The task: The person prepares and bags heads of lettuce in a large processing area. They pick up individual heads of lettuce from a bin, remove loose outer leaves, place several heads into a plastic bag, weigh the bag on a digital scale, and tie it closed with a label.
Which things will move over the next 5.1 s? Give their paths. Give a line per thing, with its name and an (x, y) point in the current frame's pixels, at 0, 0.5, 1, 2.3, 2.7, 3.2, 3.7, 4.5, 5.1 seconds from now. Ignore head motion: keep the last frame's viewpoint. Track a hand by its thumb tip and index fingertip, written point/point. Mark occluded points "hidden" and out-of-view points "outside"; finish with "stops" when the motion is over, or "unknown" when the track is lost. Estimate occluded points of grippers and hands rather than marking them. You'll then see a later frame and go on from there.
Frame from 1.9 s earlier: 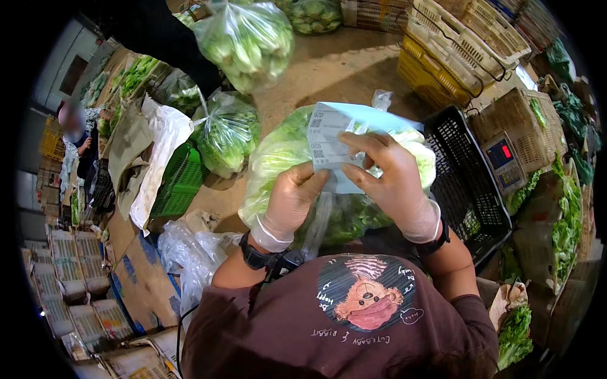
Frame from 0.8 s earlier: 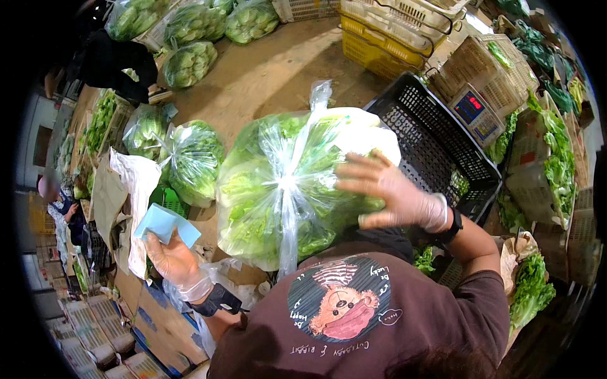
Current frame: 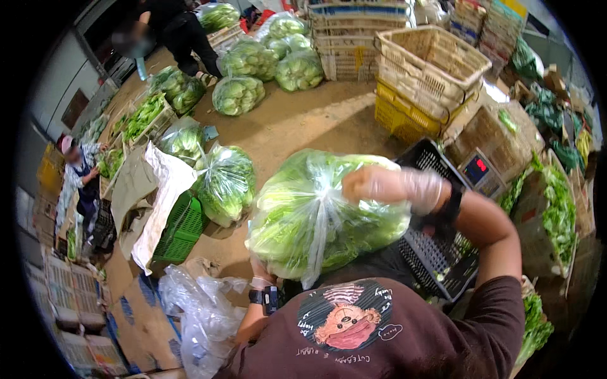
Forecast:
tied clear bag of lettuce: (324, 211) (374, 179) (313, 125) (260, 120) stops
light blue label strip: (242, 214) (281, 182) (245, 147) (426, 229) (459, 228) outside outside stops
black plastic crate: (438, 232) (438, 232) (438, 232) (438, 232) (438, 232) (448, 231) (448, 230) (438, 217) (429, 216)
left hand: (256, 238)/(273, 227) (289, 157)/(303, 153) (246, 148)/(256, 147) (385, 249)/(408, 237) (382, 220)/(392, 210) (407, 216)/(410, 216) (408, 225)/(412, 220) (395, 250)/(407, 243) (401, 260)/(407, 253)
right hand: (350, 195)/(350, 199) (479, 66)/(487, 101) (297, 51)/(299, 58) (434, 217)/(438, 205) (462, 243)/(477, 229) outside unknown

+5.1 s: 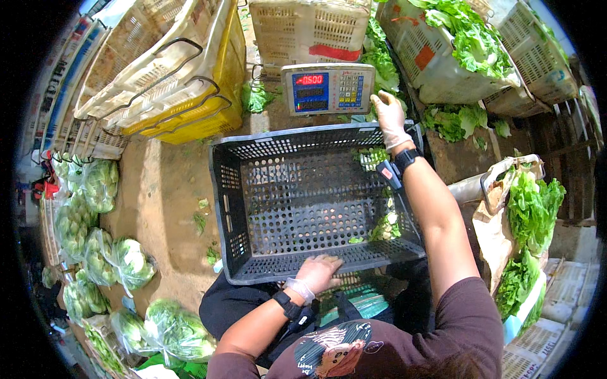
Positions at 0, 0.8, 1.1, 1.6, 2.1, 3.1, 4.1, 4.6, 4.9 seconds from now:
black plastic crate: (316, 201) (316, 201) (315, 204) (339, 206) (343, 214) stops
bundle of plastic bags: hidden hidden hidden hidden (416, 342) (416, 342) (416, 342) (420, 348) (422, 352)
left hand: (337, 276)/(336, 261) (345, 268)/(345, 253) (343, 270)/(343, 255) (363, 279)/(349, 281) (322, 275)/(309, 279) (311, 257)/(308, 262) (293, 255)/(289, 259) (291, 278)/(286, 281) (282, 288)/(279, 289)
right hand: (372, 96)/(380, 93) (357, 96)/(377, 89) (362, 101)/(385, 92) outside (381, 366)/(390, 367) outside (363, 375)/(366, 368) (411, 325)/(415, 320) (411, 327)/(413, 324)

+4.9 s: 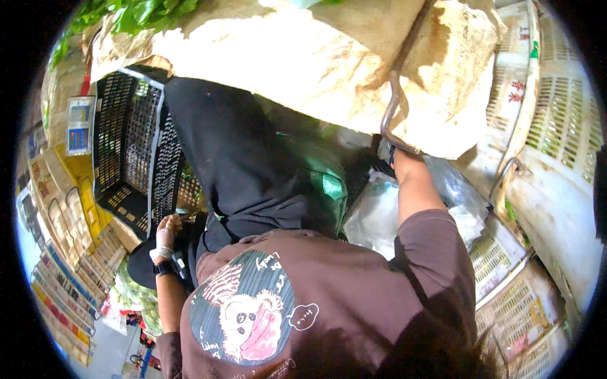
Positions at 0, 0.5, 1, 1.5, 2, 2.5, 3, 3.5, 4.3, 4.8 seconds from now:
bundle of plastic bags: (394, 158) (373, 177) (252, 159) (237, 161) (122, 198) (117, 195) (341, 150) (415, 201) hidden hidden
clear plastic bag: hidden hidden hidden hidden hidden hidden (130, 191) (110, 194) (123, 217) (111, 230)
left hand: (173, 216)/(178, 217) (165, 176)/(172, 170) (171, 202)/(181, 172) (194, 189)/(171, 170) (146, 225)/(116, 160) (133, 210)/(134, 212) (85, 203)/(93, 195) (84, 229)/(87, 207) (119, 218)/(124, 222) (110, 239)/(118, 231)
right hand: (391, 129)/(393, 123) (375, 207)/(389, 199) (192, 249)/(178, 240) (287, 181)/(299, 160) (97, 192)/(108, 170) (141, 226)/(136, 190) (418, 236)/(419, 205) (444, 212)/(462, 207) (108, 206)/(119, 204) (101, 236)/(113, 230)

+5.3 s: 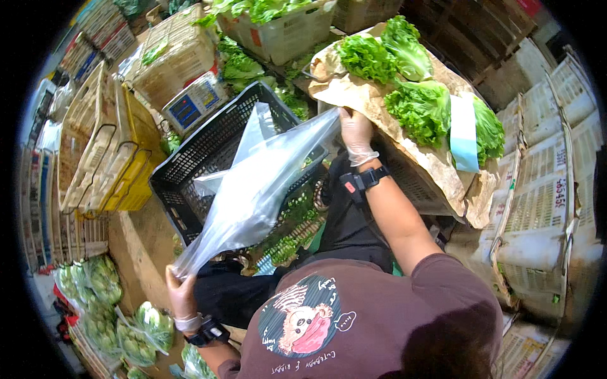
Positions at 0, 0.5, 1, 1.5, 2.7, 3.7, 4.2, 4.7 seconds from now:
clear plastic bag: (251, 189) (227, 209) (232, 198) (247, 197) (228, 165) (239, 167) (246, 160) (246, 159)
green lettuce head: (407, 49) (407, 49) (407, 49) (407, 49) (407, 49) (407, 49) (413, 52) (413, 10)
left hand: (186, 271)/(178, 262) (158, 228)/(156, 219) (176, 241)/(175, 237) (177, 214)/(185, 210) (186, 193)/(200, 205) (197, 189)/(199, 189) (199, 191)/(191, 188) (201, 194)/(200, 188)
right hand: (342, 107)/(347, 103) (282, 180)/(285, 133) (280, 139)/(270, 129) (306, 139)/(309, 132) (259, 96)/(249, 75) (239, 154)/(228, 140) (412, 61)/(425, 49) (443, 28)/(418, 28)

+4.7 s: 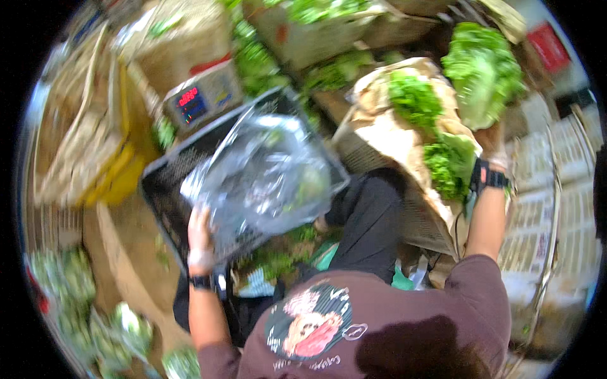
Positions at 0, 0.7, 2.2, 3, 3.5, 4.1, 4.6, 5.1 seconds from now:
clear plastic bag: (264, 175) (246, 179) (261, 177) (264, 173) (258, 185) (258, 182) (268, 182) (266, 187)
green lettuce head: (481, 74) (256, 175) (271, 163) stops
green lettuce head: (414, 99) (414, 99) (402, 105) (439, 72) (258, 165) (290, 189) stops
green lettuce head: (450, 165) (450, 165) (450, 165) (450, 165) (450, 165) (450, 165) (447, 165) (441, 155)
left hand: (208, 209)/(205, 200) (185, 205)/(196, 204) (201, 203)/(208, 204) (213, 201)/(216, 196) (206, 201)/(215, 197) (204, 199)/(208, 194) (209, 195)/(213, 196) (211, 201)/(213, 193)
right hand: (502, 104)/(475, 90) (283, 176)/(259, 162) (422, 96)/(395, 81) (457, 79)/(442, 69) (270, 185)/(263, 156) (304, 189)/(285, 163) (464, 148)/(474, 158) (456, 147)/(456, 141)

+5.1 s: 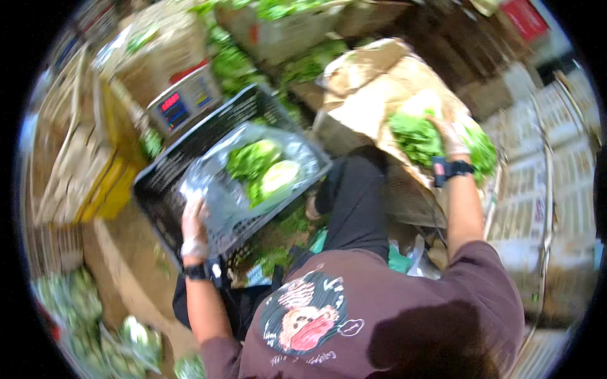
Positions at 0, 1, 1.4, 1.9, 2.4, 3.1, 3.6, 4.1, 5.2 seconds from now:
clear plastic bag: (249, 180) (234, 179) (232, 177) (235, 173) (235, 173) (234, 175) (233, 176) (233, 175) (239, 177)
green lettuce head: (418, 130) hidden hidden (236, 165) (228, 170) (225, 171) (224, 172) (224, 170) (230, 174)
left hand: (198, 200)/(199, 193) (210, 172)/(205, 161) (205, 173)/(200, 169) (206, 314)/(180, 330) (224, 301)/(193, 316) (313, 337)/(305, 331) (333, 344)/(323, 339) (337, 342)/(334, 338) (313, 342)/(309, 343)
right hand: (431, 119)/(431, 113) (235, 167)/(219, 165) (231, 160)/(219, 153) (257, 144)/(252, 139) (256, 157)/(250, 155) (256, 161)/(249, 159) (256, 163)/(249, 160) (258, 166)/(251, 162) (263, 171)/(258, 169)

